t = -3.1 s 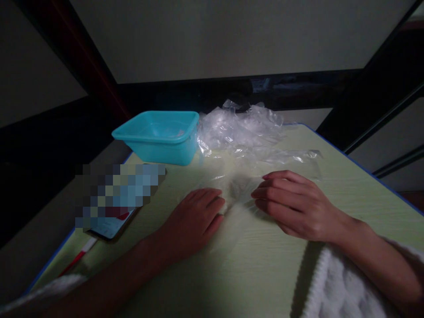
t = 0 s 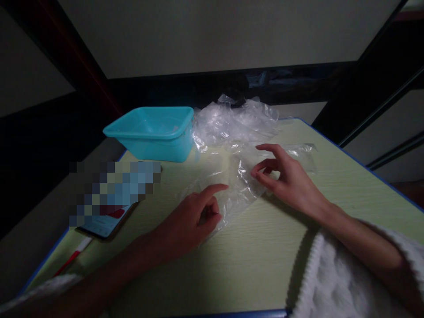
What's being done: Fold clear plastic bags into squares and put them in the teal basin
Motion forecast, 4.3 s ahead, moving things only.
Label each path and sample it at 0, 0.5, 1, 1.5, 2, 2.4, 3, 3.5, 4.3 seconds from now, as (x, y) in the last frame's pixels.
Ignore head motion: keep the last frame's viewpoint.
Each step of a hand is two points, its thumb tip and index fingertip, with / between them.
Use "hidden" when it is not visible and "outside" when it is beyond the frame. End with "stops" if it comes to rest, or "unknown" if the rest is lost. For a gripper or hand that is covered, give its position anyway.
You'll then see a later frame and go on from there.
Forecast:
clear plastic bag: (231, 184) (230, 183) (240, 205) (242, 213) (242, 213) (242, 213) (235, 209) (236, 212) (228, 232)
left hand: (218, 214)/(230, 193) (219, 210)/(228, 188) (232, 245)/(234, 250) (225, 230)/(238, 225) (225, 232)/(232, 240) (222, 229)/(232, 225) (204, 188)/(204, 170) (203, 189)/(205, 173) (202, 179)/(197, 169)
right hand: (253, 172)/(254, 150) (253, 176)/(254, 154) (277, 210)/(268, 208) (284, 213)/(287, 221) (289, 220)/(294, 226) (290, 209)/(283, 220) (268, 187)/(245, 190) (278, 176)/(258, 178) (236, 244)/(217, 212)

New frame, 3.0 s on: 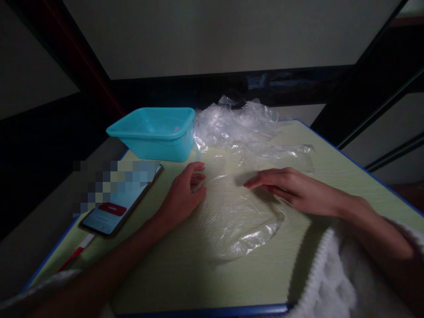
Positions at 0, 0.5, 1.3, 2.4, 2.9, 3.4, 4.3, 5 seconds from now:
clear plastic bag: (235, 208) (236, 211) (228, 230) (235, 238) (239, 234) (235, 219) (233, 219) (233, 224)
left hand: (205, 188)/(205, 170) (203, 188)/(206, 173) (203, 178)/(198, 169) (213, 198)/(215, 171) (219, 207)/(232, 198) (214, 201)/(227, 192) (239, 274)/(251, 226) (253, 296)/(267, 259)
right hand: (267, 187)/(245, 190) (277, 176)/(258, 178) (236, 242)/(218, 211) (240, 231)/(230, 217) (266, 182)/(265, 190) (258, 187)/(253, 189) (250, 194)/(238, 182) (247, 202)/(227, 191)

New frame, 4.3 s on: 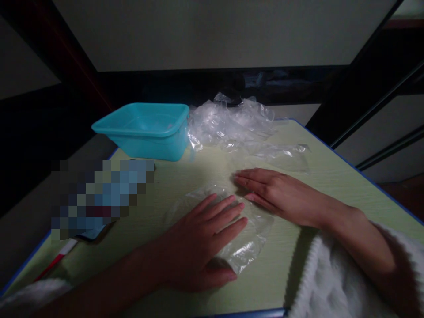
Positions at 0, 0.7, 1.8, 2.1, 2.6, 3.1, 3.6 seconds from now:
clear plastic bag: (227, 221) (227, 226) (229, 239) (227, 234) (227, 237) (222, 231) (219, 231)
left hand: (233, 278)/(245, 227) (246, 301)/(261, 263) (214, 209)/(220, 194) (210, 204)/(216, 186) (200, 201)/(211, 196) (201, 207)/(211, 208) (205, 207)/(212, 209)
right hand: (245, 195)/(233, 182) (241, 203)/(221, 191) (248, 189)/(232, 178) (247, 189)/(230, 179) (263, 229)/(254, 228) (266, 309)/(254, 290) (256, 269)/(255, 270)

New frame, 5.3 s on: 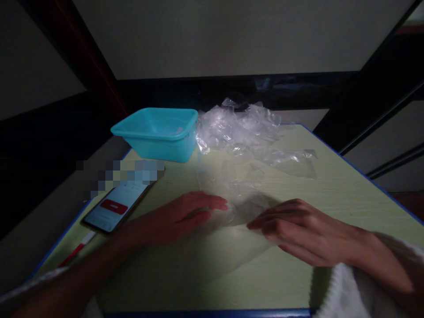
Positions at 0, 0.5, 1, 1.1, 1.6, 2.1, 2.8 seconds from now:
clear plastic bag: (229, 225) (230, 225) (230, 222) (230, 222) (230, 213) (234, 185) (233, 188)
left hand: (212, 213)/(228, 209) (219, 226)/(235, 212) (205, 198)/(217, 195) (205, 199)/(215, 196) (203, 199)/(215, 191) (203, 187)/(208, 178) (210, 199)/(208, 177)
right hand: (271, 239)/(259, 241) (269, 239)/(257, 244) (275, 242)/(258, 244) (274, 242)/(258, 244) (271, 224)/(264, 232) (253, 176)/(259, 182) (259, 167)/(263, 172)

